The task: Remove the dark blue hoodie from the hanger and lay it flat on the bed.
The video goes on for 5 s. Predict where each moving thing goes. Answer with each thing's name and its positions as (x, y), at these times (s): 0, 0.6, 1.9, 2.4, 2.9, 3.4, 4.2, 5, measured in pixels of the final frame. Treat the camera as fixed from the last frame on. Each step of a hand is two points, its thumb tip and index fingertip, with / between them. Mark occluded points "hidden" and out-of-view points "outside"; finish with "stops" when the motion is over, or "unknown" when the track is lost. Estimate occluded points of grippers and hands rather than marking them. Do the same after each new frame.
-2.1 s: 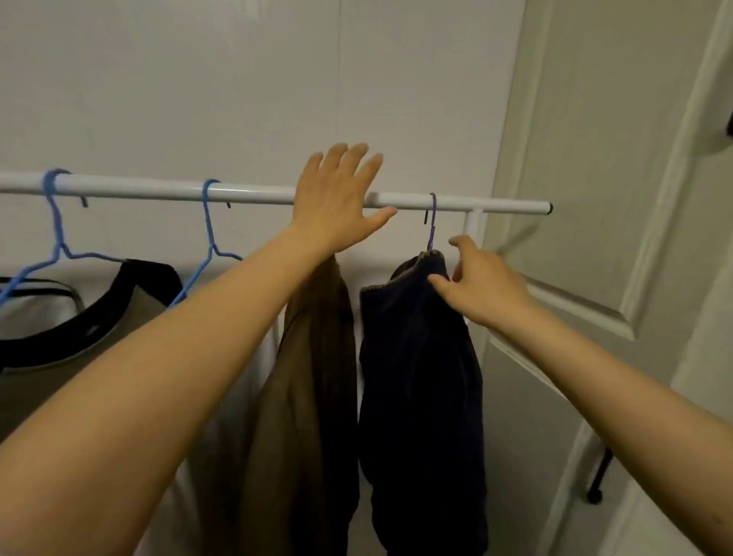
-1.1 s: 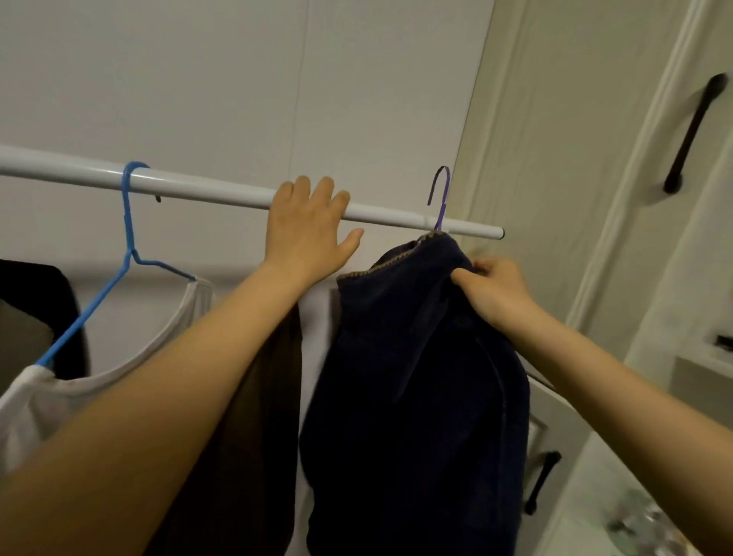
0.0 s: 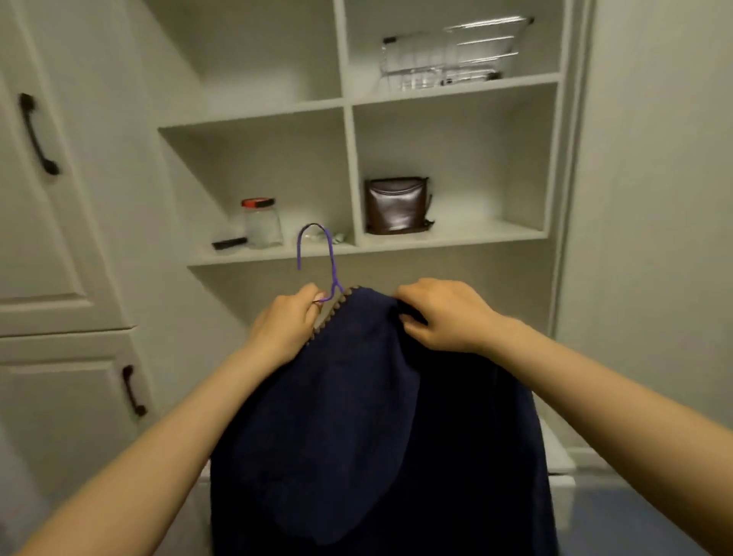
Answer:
dark blue hoodie: (384, 447) (629, 457) hidden hidden hidden hidden hidden hidden
purple wire hanger: (336, 287) (666, 287) hidden hidden hidden hidden hidden outside
left hand: (315, 299)/(315, 306) (641, 301)/(633, 321) unknown
right hand: (400, 313)/(401, 304) outside unknown

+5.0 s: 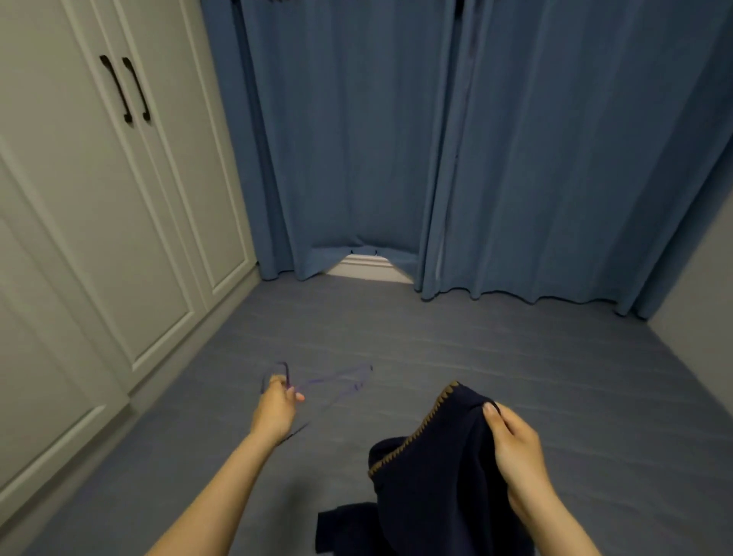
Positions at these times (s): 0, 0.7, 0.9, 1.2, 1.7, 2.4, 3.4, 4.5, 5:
dark blue hoodie: (447, 499) (395, 463) (397, 465) (400, 469) (401, 470) (488, 475) (541, 440) (436, 500) outside
purple wire hanger: (312, 398) (289, 393) (292, 388) (291, 389) (287, 420) (310, 515) stops
left hand: (287, 393)/(289, 392) (282, 361)/(262, 372) (275, 373)/(257, 368) (270, 362)/(265, 358) (300, 361)/(301, 356) (479, 399)/(484, 399) (501, 233)/(510, 218) (371, 352)/(379, 321) (385, 496)/(393, 409)
right hand: (486, 408)/(471, 404) (433, 399)/(419, 401) (432, 402)/(419, 403) (437, 407)/(423, 407) (436, 408)/(424, 408) (544, 359)/(536, 359) (570, 395)/(605, 362) (614, 415)/(619, 388) outside

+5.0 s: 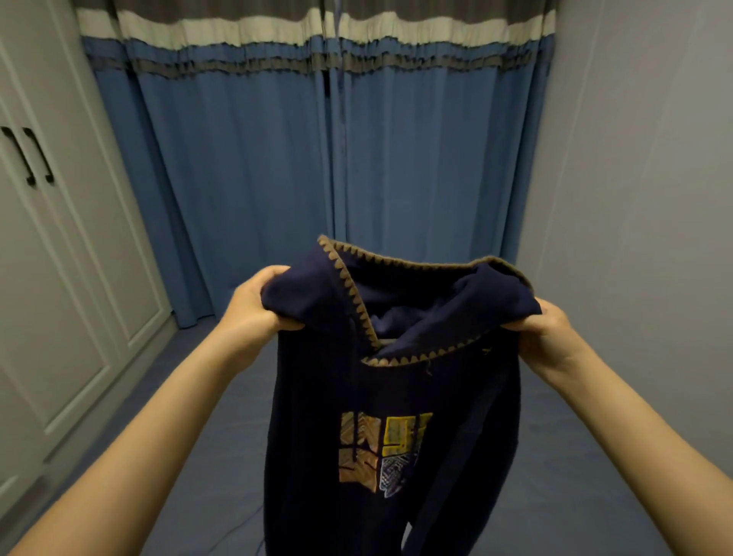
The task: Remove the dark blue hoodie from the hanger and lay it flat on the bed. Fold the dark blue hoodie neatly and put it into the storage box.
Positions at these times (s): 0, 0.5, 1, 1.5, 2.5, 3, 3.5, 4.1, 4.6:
dark blue hoodie: (389, 447) (439, 533) (384, 440) (373, 417) (396, 470) (392, 490) (403, 476) (395, 485) (385, 493)
left hand: (305, 329)/(300, 279) (308, 364)/(298, 312) (328, 377)/(333, 356) (337, 360)/(331, 347) (399, 462)/(393, 453) (454, 551)/(439, 527) (453, 547)/(440, 528) (425, 548)/(417, 537) outside
right hand: (493, 324)/(484, 296) (509, 350)/(506, 331) (438, 368)/(438, 364) (417, 344)/(422, 345) (466, 458)/(471, 465) (494, 541)/(501, 549) (514, 484)/(513, 488) (502, 516)/(500, 509) outside

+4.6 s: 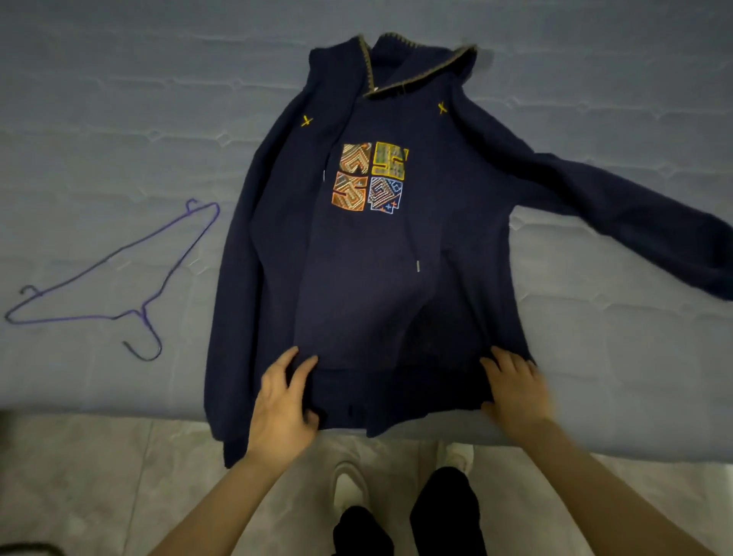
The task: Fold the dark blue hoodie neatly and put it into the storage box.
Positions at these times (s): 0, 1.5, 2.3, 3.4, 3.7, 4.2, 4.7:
dark blue hoodie: (372, 246) (380, 257) (385, 264) (402, 279) (401, 274) (392, 280) (392, 280)
left hand: (312, 413)/(313, 362) (350, 428)/(295, 366) (265, 440)/(268, 403) (235, 508)/(249, 502) (283, 473)/(283, 460) (428, 301)/(409, 290) (477, 234)/(456, 204)
right hand: (486, 415)/(485, 366) (537, 366)/(529, 368) (609, 410)/(591, 373) (635, 466)/(640, 481) (616, 457)/(619, 470) (665, 347)/(663, 357) (631, 215)/(623, 224)

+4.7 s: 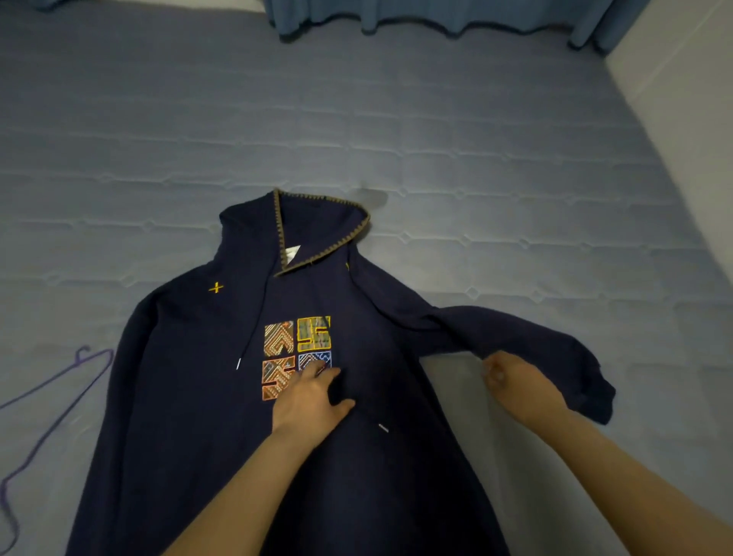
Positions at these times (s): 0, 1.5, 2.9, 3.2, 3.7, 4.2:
dark blue hoodie: (292, 418) (331, 399) (293, 406) (281, 415) (305, 420) (296, 420)
left hand: (354, 393)/(339, 357) (479, 358)/(456, 325) (198, 370)/(196, 359) (100, 398)/(103, 392) (98, 445)/(102, 439) outside
right hand: (489, 366)/(488, 369) (613, 336)/(636, 332) (331, 254)/(339, 257) (226, 284)/(238, 283) (217, 321)/(228, 319) (152, 370)/(170, 358)

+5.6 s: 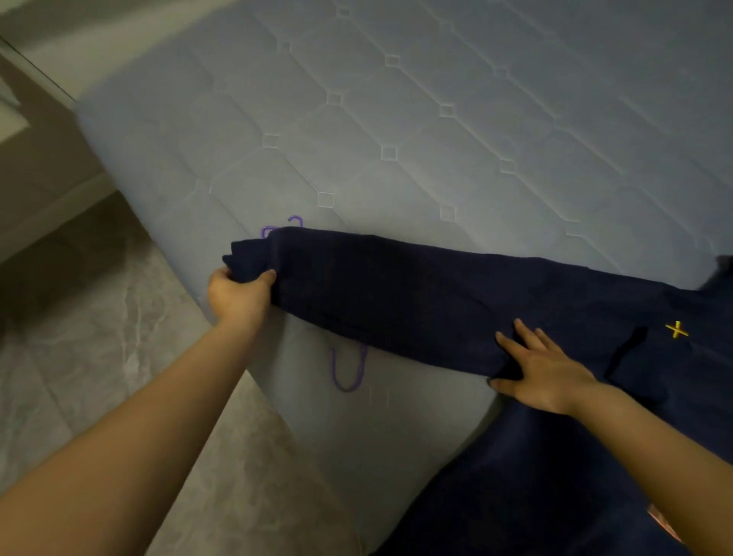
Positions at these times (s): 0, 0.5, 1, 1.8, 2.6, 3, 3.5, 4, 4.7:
dark blue hoodie: (596, 464) outside outside outside outside (705, 502) (715, 505) outside outside
left hand: (272, 271)/(240, 267) (548, 180)/(588, 117) outside (704, 445)/(699, 390) outside outside outside outside (707, 428)/outside
right hand: (487, 382)/(496, 326) (608, 344)/(612, 318) outside outside outside outside outside outside outside

